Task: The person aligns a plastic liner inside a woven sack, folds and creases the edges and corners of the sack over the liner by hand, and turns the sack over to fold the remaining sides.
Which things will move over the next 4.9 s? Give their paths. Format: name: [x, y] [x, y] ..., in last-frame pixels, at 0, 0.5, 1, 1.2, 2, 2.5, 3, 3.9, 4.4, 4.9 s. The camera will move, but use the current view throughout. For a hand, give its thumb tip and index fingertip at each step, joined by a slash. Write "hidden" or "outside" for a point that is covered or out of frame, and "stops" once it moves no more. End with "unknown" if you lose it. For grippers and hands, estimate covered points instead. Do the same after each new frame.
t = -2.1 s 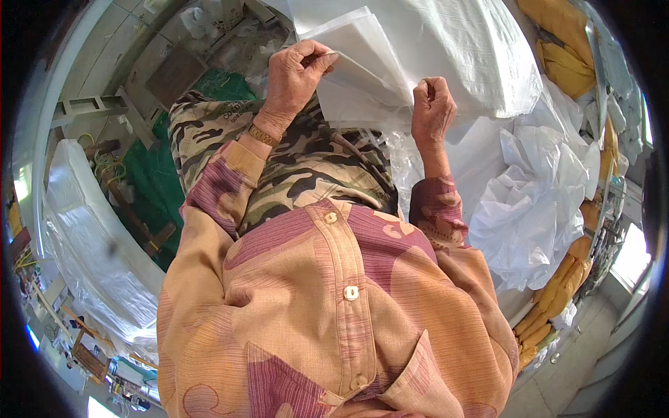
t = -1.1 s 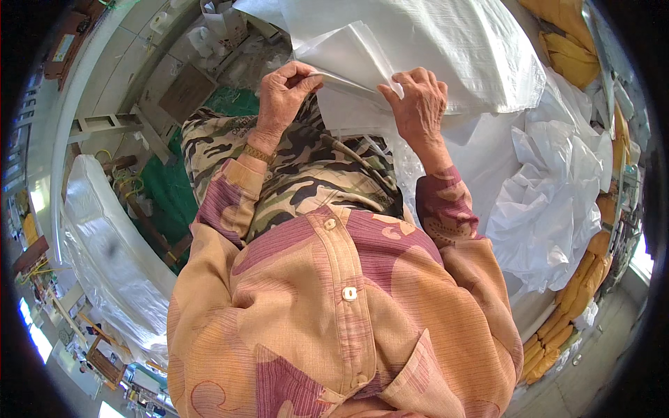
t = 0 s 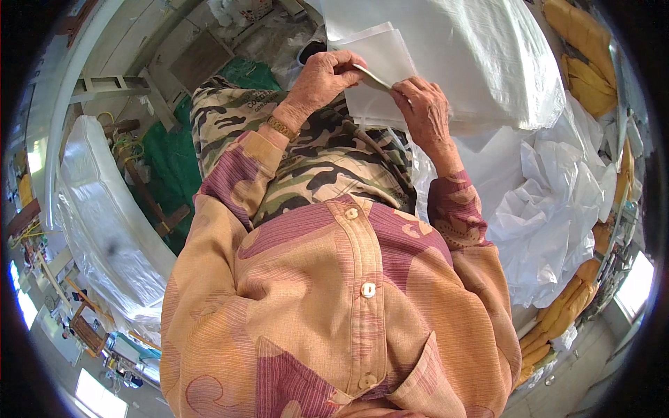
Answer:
left hand: [362, 75]/[364, 67] [363, 90]/[356, 78] [360, 90]/[355, 77] [362, 89]/[356, 77] [355, 75]/[354, 73] [358, 68]/[355, 65] [349, 59]/[348, 61] [355, 51]/[356, 53] [347, 71]/[347, 73] [349, 59]/[349, 59]
right hand: [395, 95]/[396, 91] [401, 103]/[404, 98] [398, 96]/[401, 91] [384, 93]/[387, 85] [353, 70]/[361, 68] [409, 78]/[415, 84] [506, 115]/[510, 115] [427, 103]/[433, 100] [478, 112]/[481, 106] [446, 118]/[447, 112]

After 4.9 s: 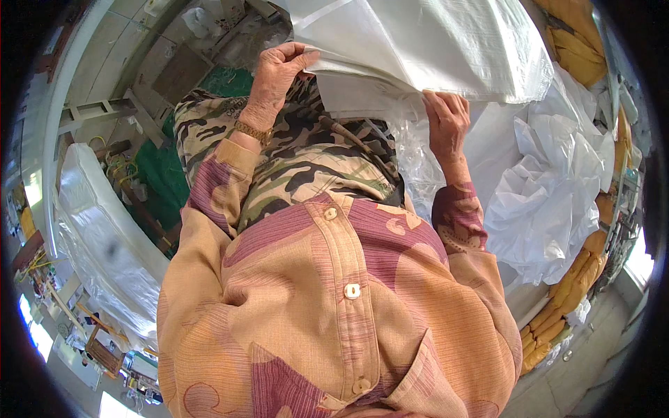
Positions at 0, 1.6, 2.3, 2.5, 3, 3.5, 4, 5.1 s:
clear plastic strips: hidden [431, 109] [389, 119] [403, 124] [414, 115] [418, 119] [423, 116] hidden
left hand: [317, 54]/[318, 54] [307, 73]/[310, 67] [308, 82]/[312, 77] [309, 90]/[313, 86] [366, 99]/[360, 90] [382, 101]/[380, 91] [385, 95]/[388, 81] [345, 79]/[341, 72]
right hand: [427, 101]/[427, 95] [465, 103]/[439, 92] [390, 86]/[374, 90] [394, 102]/[383, 103] [402, 110]/[394, 116] [416, 106]/[404, 112] [425, 107]/[415, 110] [376, 83]/[374, 77]

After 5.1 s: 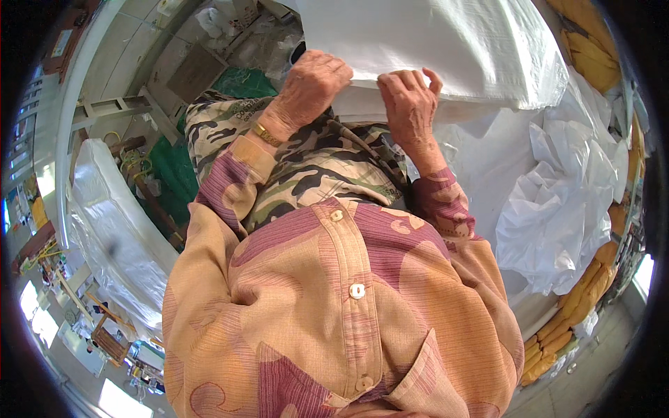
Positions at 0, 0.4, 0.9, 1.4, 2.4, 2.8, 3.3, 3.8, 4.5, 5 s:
white woven sack: [426, 44] [418, 33] [414, 27] [418, 30] [425, 34] [420, 33] [424, 36] [427, 37] [430, 40] [426, 44]
left hand: [351, 83]/[347, 75] [321, 58]/[314, 55] [343, 62]/[332, 56] [352, 69]/[344, 66] [342, 64]/[332, 61] [358, 71]/[353, 64] [371, 69]/[365, 70] [361, 77]/[354, 75] [364, 78]/[360, 75] [371, 75]/[368, 75]
right hand: [383, 87]/[381, 80] [371, 67]/[371, 65] [353, 62]/[355, 61] [359, 69]/[364, 64] [396, 76]/[403, 67] [382, 78]/[384, 75] [377, 75]/[387, 75] [496, 109]/[498, 114] [409, 94]/[412, 93] [467, 99]/[468, 101]

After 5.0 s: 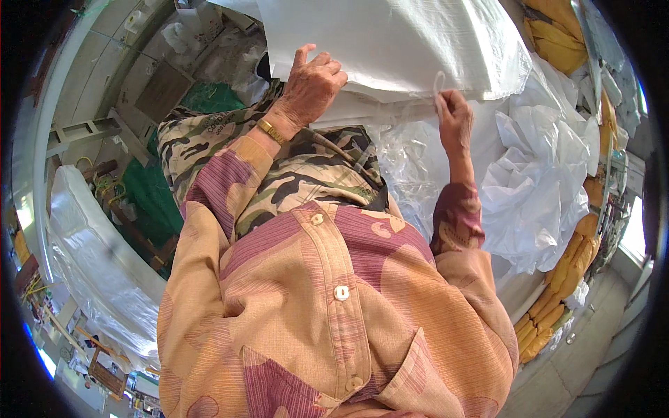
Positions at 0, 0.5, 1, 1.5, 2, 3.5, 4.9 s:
white woven sack: [395, 47] [400, 56] [399, 50] [403, 43] [399, 41] [407, 42] [481, 24]
clear plastic strips: [439, 88] [428, 100] [418, 112] [400, 107] [402, 109] [479, 130] [467, 92]
left hand: [342, 81]/[339, 81] [338, 87]/[351, 73] [327, 75]/[329, 77] [330, 66]/[330, 69] [324, 68]/[327, 62] [312, 73]/[317, 72] outside
right hand: [436, 98]/[437, 100] [485, 133]/[493, 119] [446, 110]/[438, 103] [428, 76]/[401, 76] [393, 99]/[379, 100] [479, 123]/[473, 129] [466, 105]/[473, 97]

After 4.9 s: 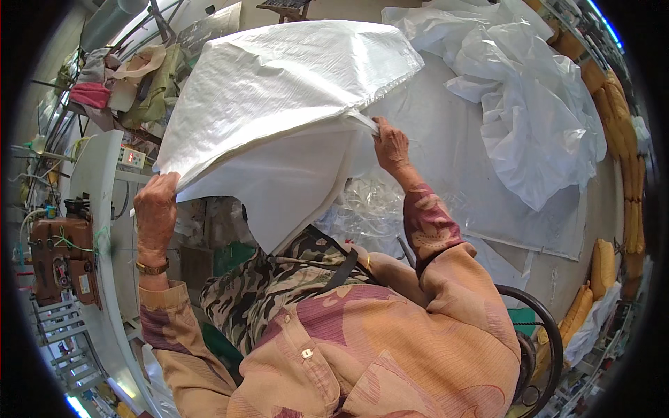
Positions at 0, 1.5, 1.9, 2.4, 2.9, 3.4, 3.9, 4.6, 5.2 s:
white woven sack: [287, 89] [276, 107] [256, 139] [251, 162] [252, 163] [253, 166] [268, 158] [269, 155] [262, 157]
left hand: [170, 190]/[176, 176] [188, 233]/[191, 223] [221, 240]/[220, 232] [246, 240]/[244, 233] [246, 237]/[244, 227] [245, 237]/[243, 226] [277, 223]/[268, 213] [275, 206]/[274, 205] [278, 199]/[274, 199]
right hand: [375, 132]/[373, 120] [459, 216]/[465, 208] [321, 187]/[323, 179] [297, 201]/[286, 189] [296, 197]/[289, 186] [287, 194]/[287, 188] [287, 202]/[289, 197] [290, 195]/[288, 191] [284, 195]/[283, 190]

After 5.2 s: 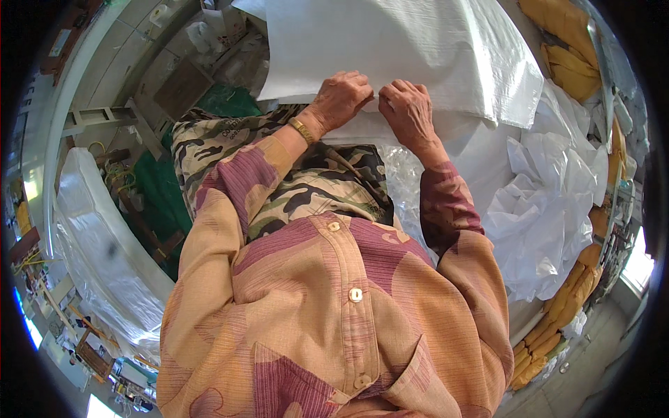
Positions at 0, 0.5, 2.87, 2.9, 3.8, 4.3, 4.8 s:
white woven sack: [399, 54] [380, 24] [417, 45] [417, 45] [435, 38] [449, 44] [467, 52]
left hand: [370, 99]/[366, 95] [383, 93]/[382, 93] [373, 84]/[375, 82] [372, 84]/[376, 82] [364, 68]/[359, 71] [363, 66]/[361, 65] [359, 59]/[356, 61]
right hand: [383, 101]/[386, 98] [390, 93]/[400, 93] [428, 108]/[434, 100] [426, 105]/[432, 99] [525, 219]/[525, 221] [467, 119]/[477, 113] [449, 110]/[452, 105]

